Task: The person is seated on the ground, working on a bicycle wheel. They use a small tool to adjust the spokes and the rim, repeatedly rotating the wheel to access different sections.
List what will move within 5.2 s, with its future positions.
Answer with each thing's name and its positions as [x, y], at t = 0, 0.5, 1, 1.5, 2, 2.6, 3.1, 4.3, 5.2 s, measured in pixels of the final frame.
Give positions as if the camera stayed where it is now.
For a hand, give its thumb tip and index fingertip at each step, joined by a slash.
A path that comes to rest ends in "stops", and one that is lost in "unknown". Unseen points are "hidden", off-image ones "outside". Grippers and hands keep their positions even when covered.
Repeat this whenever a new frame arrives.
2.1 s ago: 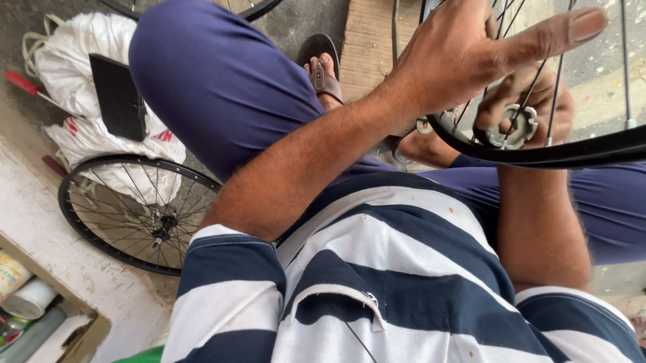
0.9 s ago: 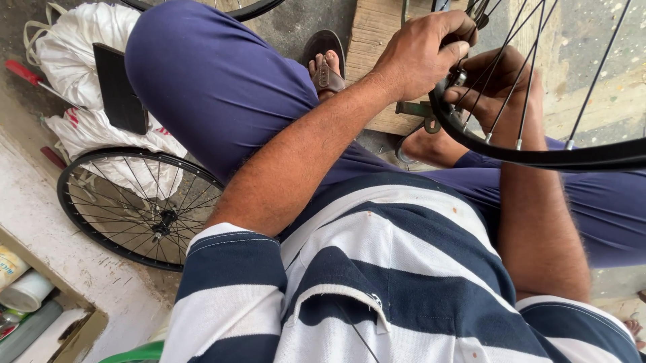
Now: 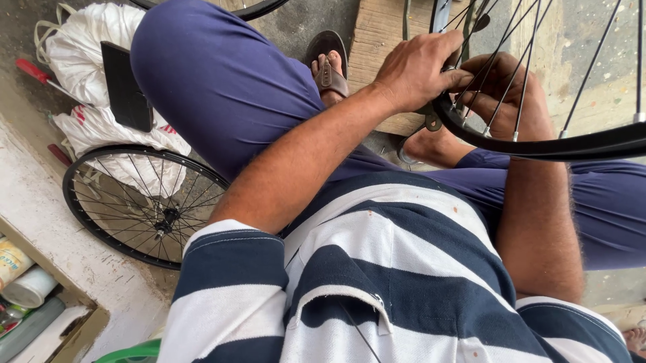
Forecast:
black spoked bicycle wheel: [550, 71] [549, 73] [550, 73] [552, 74] [549, 70] [552, 72] [552, 67] [548, 75] [572, 82]
round metal spoke wrench: [456, 83] [457, 82] [457, 87] [454, 90] [466, 77] [468, 76] [469, 76] hidden [454, 103]
left hand: [472, 78]/[446, 64] [483, 55]/[462, 53] [486, 54]/[460, 58] [489, 54]/[462, 60] [478, 84]/[466, 54] [490, 52]/[467, 41] [493, 46]/outside [491, 51]/outside [492, 75]/[486, 13]
right hand: [462, 92]/[468, 69] [459, 87]/[465, 67] [472, 86]/[469, 76] [463, 86]/[464, 76] [465, 93]/[483, 75] [464, 84]/[467, 67] [471, 69]/[475, 51] [439, 55]/[452, 57] [460, 110]/[461, 78]

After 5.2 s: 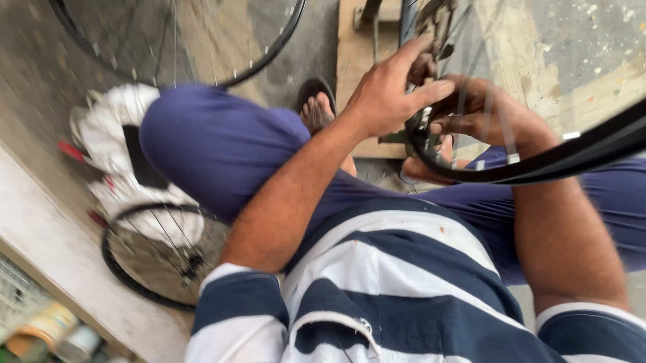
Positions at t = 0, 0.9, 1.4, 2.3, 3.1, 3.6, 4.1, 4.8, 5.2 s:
black spoked bicycle wheel: [525, 81] [515, 88] [510, 97] [530, 92] [494, 110] [493, 117] [491, 121] [514, 106] [508, 103]
round metal spoke wrench: [428, 117] [454, 72] [455, 71] [466, 70] [453, 70] [455, 70] [452, 70] [447, 74] [445, 71]
left hand: [448, 89]/[431, 37] [403, 161]/[413, 137] [416, 161]/[416, 144] [440, 90]/[434, 79] [366, 122]/[359, 111] [355, 117]/[362, 109] [365, 126]/[355, 127] [420, 169]/[411, 148] [418, 166]/[411, 146]
right hand: [434, 123]/[430, 93] [461, 75]/[469, 65] [464, 79]/[474, 70] [468, 69]/[482, 56] [463, 78]/[471, 67] [463, 78]/[471, 69] [458, 76]/[468, 66] [454, 79]/[461, 72] [452, 78]/[462, 71]

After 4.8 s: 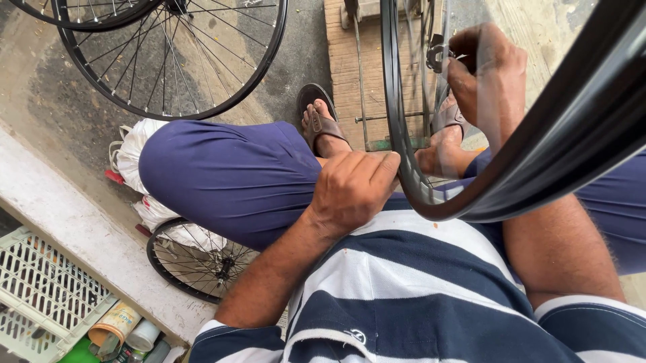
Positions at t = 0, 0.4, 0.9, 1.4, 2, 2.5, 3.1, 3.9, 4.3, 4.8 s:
black spoked bicycle wheel: [505, 99] [497, 96] [496, 97] [506, 78] [513, 42] [518, 39] [512, 45] [528, 34] [523, 41] [530, 36]
round metal spoke wrench: [440, 57] [437, 55] [439, 53] [436, 65] [418, 81] [421, 87] [430, 118] [431, 104] [440, 95] [442, 89]
left hand: [406, 175]/[395, 154] [403, 172]/[394, 152] [408, 175]/[394, 153] [388, 155]/[391, 147] [423, 47]/[425, 35] [431, 98]/[428, 76] [440, 103]/[445, 95] [456, 63]/[436, 86] [451, 58]/[431, 19] [444, 42]/[446, 20]
right hand: [448, 62]/[455, 54] [446, 61]/[456, 52] [446, 59]/[452, 49] [442, 68]/[441, 42] [408, 87]/[420, 76] [435, 113]/[441, 90] [432, 153]/[446, 141] [439, 116]/[438, 93] [443, 110]/[449, 91] [441, 93]/[437, 77]

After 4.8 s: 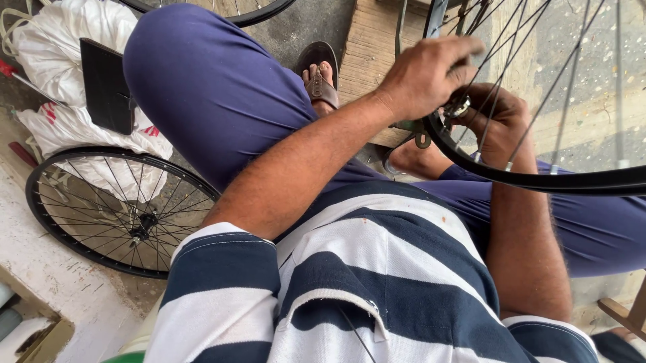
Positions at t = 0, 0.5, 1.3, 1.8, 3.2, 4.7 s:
black spoked bicycle wheel: [540, 89] [541, 85] [559, 70] [545, 86] [530, 92] [530, 95]
round metal spoke wrench: [457, 106] [456, 110] [438, 108] [441, 113] [442, 120] [436, 111]
left hand: [475, 66]/[481, 50] [461, 109]/[466, 91] [481, 62]/[469, 17] [469, 69]/[458, 6] [475, 74]/[463, 15] [482, 79]/[469, 35]
right hand: [455, 109]/[457, 94] [456, 124]/[462, 105] [450, 102]/[447, 94] [449, 114]/[446, 94] [443, 133]/[454, 115] [444, 113]/[432, 98]

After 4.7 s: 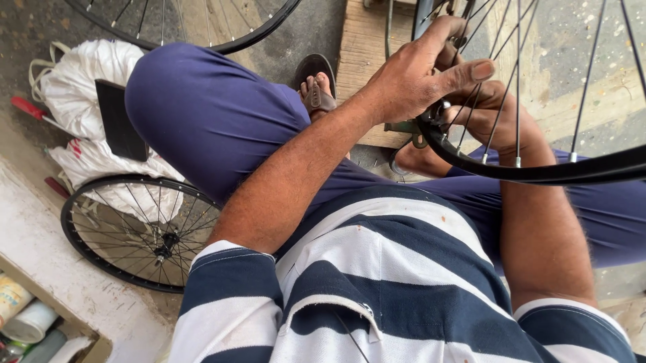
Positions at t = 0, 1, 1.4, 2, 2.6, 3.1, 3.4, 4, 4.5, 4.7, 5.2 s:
black spoked bicycle wheel: [535, 83] [557, 67] [625, 69] [542, 92] [540, 96] [553, 93] [527, 102] [529, 107] [528, 108] [528, 109] [542, 105]
round metal spoke wrench: [439, 109] [440, 104] [479, 62] [488, 72] [484, 74] [485, 73] [495, 78] [449, 127] [450, 131] [450, 129] [454, 125]
left hand: [479, 75]/[465, 27] [477, 74]/[455, 30] [538, 171]/[520, 122] [428, 159]/[433, 139] [435, 159]/[437, 141] [456, 181]/[464, 161] [415, 155]/[421, 131] [421, 157]/[426, 139] [422, 158]/[428, 141] [422, 160]/[428, 141] [453, 181]/[446, 148]
right hand: [447, 110]/[433, 96] [433, 111]/[435, 94] [484, 73]/[492, 53] [493, 71]/[494, 53] [488, 75]/[492, 52] [483, 76]/[485, 63] [517, 81]/[506, 58] [444, 107]/[434, 118] [442, 112]/[435, 118] [444, 110]/[436, 117] [454, 95]/[441, 112]

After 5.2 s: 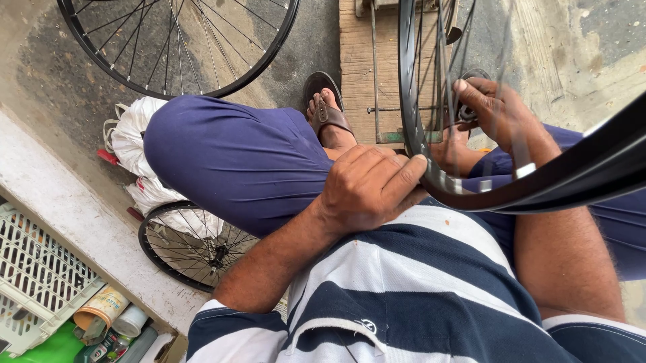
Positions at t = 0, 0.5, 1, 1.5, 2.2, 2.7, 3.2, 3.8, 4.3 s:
black spoked bicycle wheel: [520, 99] [508, 99] [526, 62] [528, 62] [531, 60] [515, 65] [533, 64] [531, 64] [523, 68]
round metal spoke wrench: [465, 114] [464, 81] [429, 99] [432, 96] [440, 97] [444, 131] [436, 100] [434, 91] [439, 99]
left hand: [436, 189]/[422, 157] [419, 145]/[418, 106] [458, 65]/outside [461, 61]/outside [463, 61]/outside [460, 81]/[445, 19] [459, 74]/[439, 9] [445, 55]/[440, 57] [436, 123]/[452, 92]
right hand: [458, 84]/[451, 101] [463, 70]/[464, 64] [438, 100]/[434, 88] [433, 103]/[431, 92] [424, 85]/[445, 92] [466, 131]/[438, 112] [444, 92]/[442, 86] [426, 106]/[443, 85] [454, 110]/[461, 98]

